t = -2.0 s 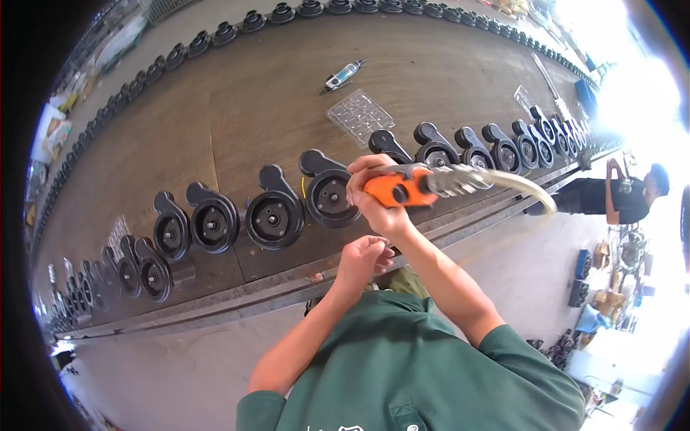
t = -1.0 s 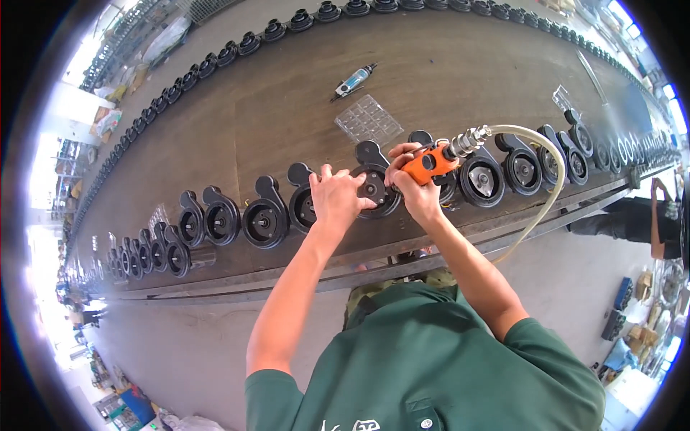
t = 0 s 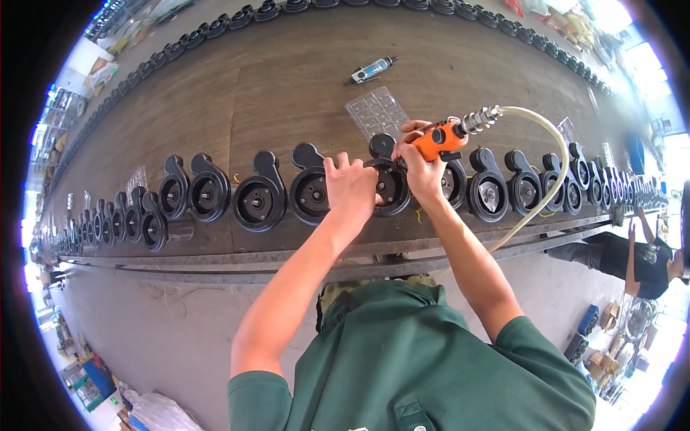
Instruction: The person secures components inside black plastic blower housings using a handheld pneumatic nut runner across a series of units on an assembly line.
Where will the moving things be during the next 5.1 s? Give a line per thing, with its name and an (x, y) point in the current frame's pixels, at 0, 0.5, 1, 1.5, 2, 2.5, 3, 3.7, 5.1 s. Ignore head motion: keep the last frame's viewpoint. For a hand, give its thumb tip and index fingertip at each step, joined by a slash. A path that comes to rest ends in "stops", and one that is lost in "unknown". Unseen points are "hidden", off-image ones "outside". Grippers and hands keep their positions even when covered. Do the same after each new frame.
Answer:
orange pneumatic nut runner: (438, 141) (423, 143) (434, 136) (436, 139) (436, 137) (422, 136) (419, 131) (414, 131) (442, 149)
right hand: (403, 144)/(406, 128) (390, 147)/(391, 138) (399, 143)/(401, 129) (401, 143)/(405, 128) (401, 143)/(404, 127) (389, 144)/(391, 135) (387, 143)/(387, 135) (386, 144)/(386, 134) (405, 159)/(407, 144)

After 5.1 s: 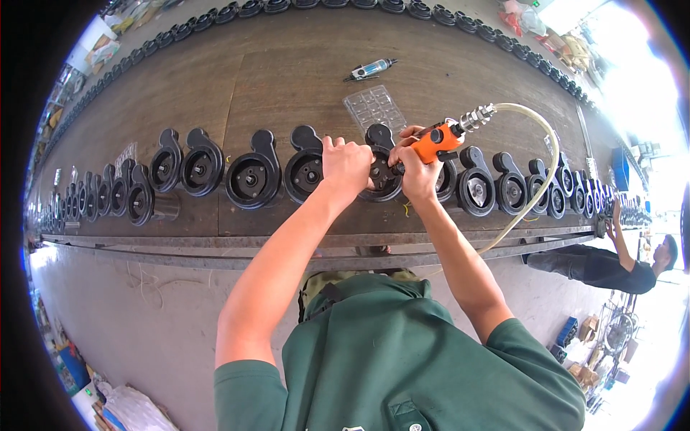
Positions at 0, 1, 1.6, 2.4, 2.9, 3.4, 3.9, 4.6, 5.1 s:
orange pneumatic nut runner: (437, 141) (442, 144) (440, 142) (461, 153) (462, 160) (473, 168) (473, 168) (448, 170) (439, 167)
left hand: (369, 184)/(366, 164) (367, 187)/(367, 160) (367, 186)/(368, 159) (373, 186)/(364, 183) (367, 183)/(363, 182) (362, 199)/(362, 193) (361, 190)/(365, 194) (369, 199)/(377, 184) (361, 170)/(359, 148)
right hand: (401, 148)/(404, 134) (405, 150)/(407, 136) (405, 150)/(407, 135) (425, 152)/(431, 140) (429, 159)/(433, 144) (437, 163)/(438, 149) (438, 163)/(439, 149) (415, 165)/(421, 150) (403, 166)/(409, 150)

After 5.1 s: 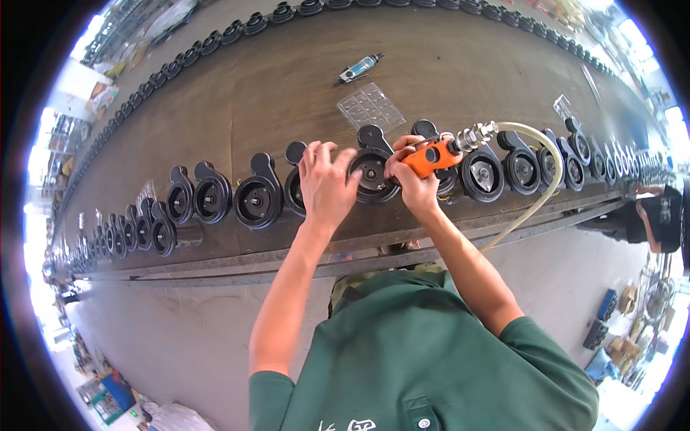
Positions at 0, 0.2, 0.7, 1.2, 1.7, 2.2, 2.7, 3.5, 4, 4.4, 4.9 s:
orange pneumatic nut runner: (431, 158) (429, 150) (430, 151) (434, 154) (433, 151) (422, 158) (414, 166) (394, 130) (392, 132) (383, 138) (385, 136)
left hand: (356, 176)/(350, 154) (360, 187)/(367, 158) (363, 188)/(361, 165) (365, 187)/(362, 169) (364, 189)/(363, 168) (365, 186)/(361, 170) (363, 179)/(360, 169) (374, 193)/(373, 201) (374, 185)/(379, 193) (373, 185)/(375, 198) (370, 184)/(372, 195)
right hand: (394, 165)/(397, 148) (393, 161)/(395, 143) (388, 160)/(394, 143) (393, 163)/(395, 145) (396, 160)/(397, 143) (382, 165)/(384, 153) (376, 177)/(371, 161) (361, 147)/(359, 129) (359, 149)/(357, 131) (354, 157)/(349, 140) (352, 155)/(350, 153)

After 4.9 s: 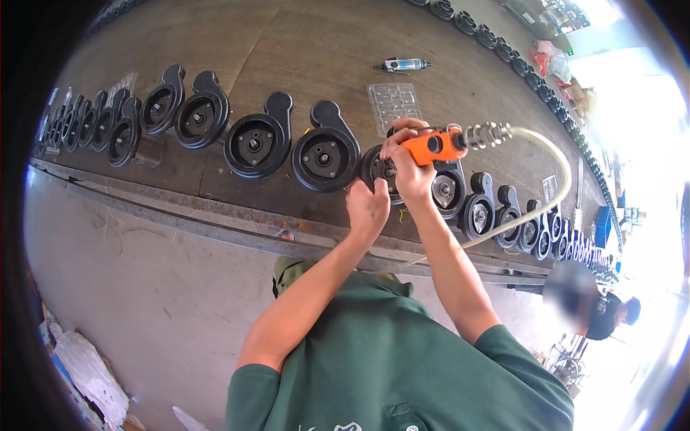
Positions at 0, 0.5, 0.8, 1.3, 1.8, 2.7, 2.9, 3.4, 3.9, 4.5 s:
orange pneumatic nut runner: (433, 147) (465, 150) (469, 152) (453, 147) (451, 163) (457, 183) (453, 185) (444, 174) (444, 143) (423, 144)
right hand: (390, 146)/(390, 143) (427, 142)/(431, 129) (435, 144)/(440, 129) (416, 143)/(423, 138) (420, 150)/(425, 140) (419, 177)/(426, 159) (413, 180)/(420, 163) (409, 177)/(412, 156) (404, 142)/(410, 123) (383, 142)/(391, 125)

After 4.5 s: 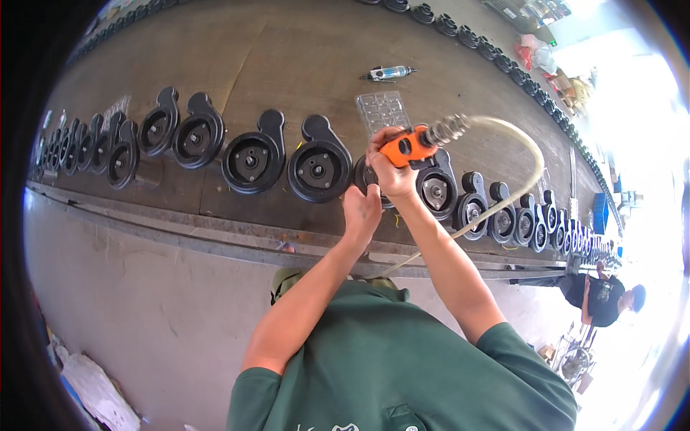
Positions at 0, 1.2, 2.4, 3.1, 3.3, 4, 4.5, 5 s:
orange pneumatic nut runner: (408, 148) (511, 239) (490, 196) (495, 176) (495, 175) (489, 175) (492, 195) (491, 200)
black plastic blower housing: (375, 178) (379, 153) stops
black plastic blower housing: (436, 191) (451, 194) (445, 193) stops
left hand: (371, 186)/(367, 197) (406, 193)/(417, 183) (415, 205)/(416, 183) stops
right hand: (369, 150)/(376, 133) (496, 223)/(500, 212) (463, 184)/(470, 173) (467, 166)/(470, 163) (468, 166)/(472, 158) (461, 169)/(462, 166) (462, 190)/(467, 177) (461, 193)/(467, 180)

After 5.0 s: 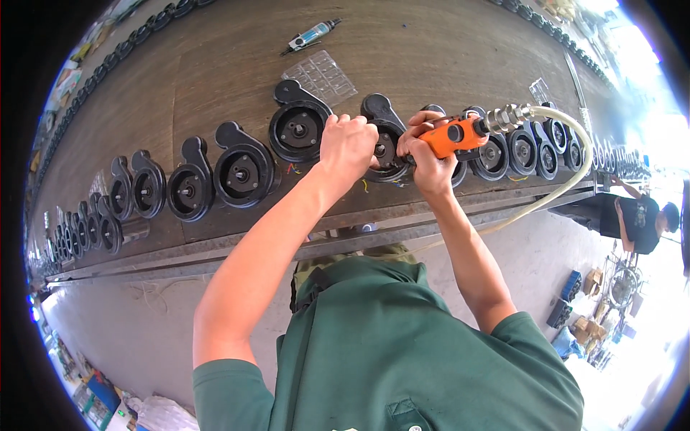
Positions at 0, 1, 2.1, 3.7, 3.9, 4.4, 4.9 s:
orange pneumatic nut runner: (453, 137) (447, 140) (422, 105) (403, 98) (447, 101) stops
right hand: (409, 139)/(412, 122) (401, 143)/(404, 125) (380, 115)/(380, 96) (364, 110)/(363, 102) (404, 106)/(402, 104) (411, 103)/(410, 98) (407, 103)/(405, 96)

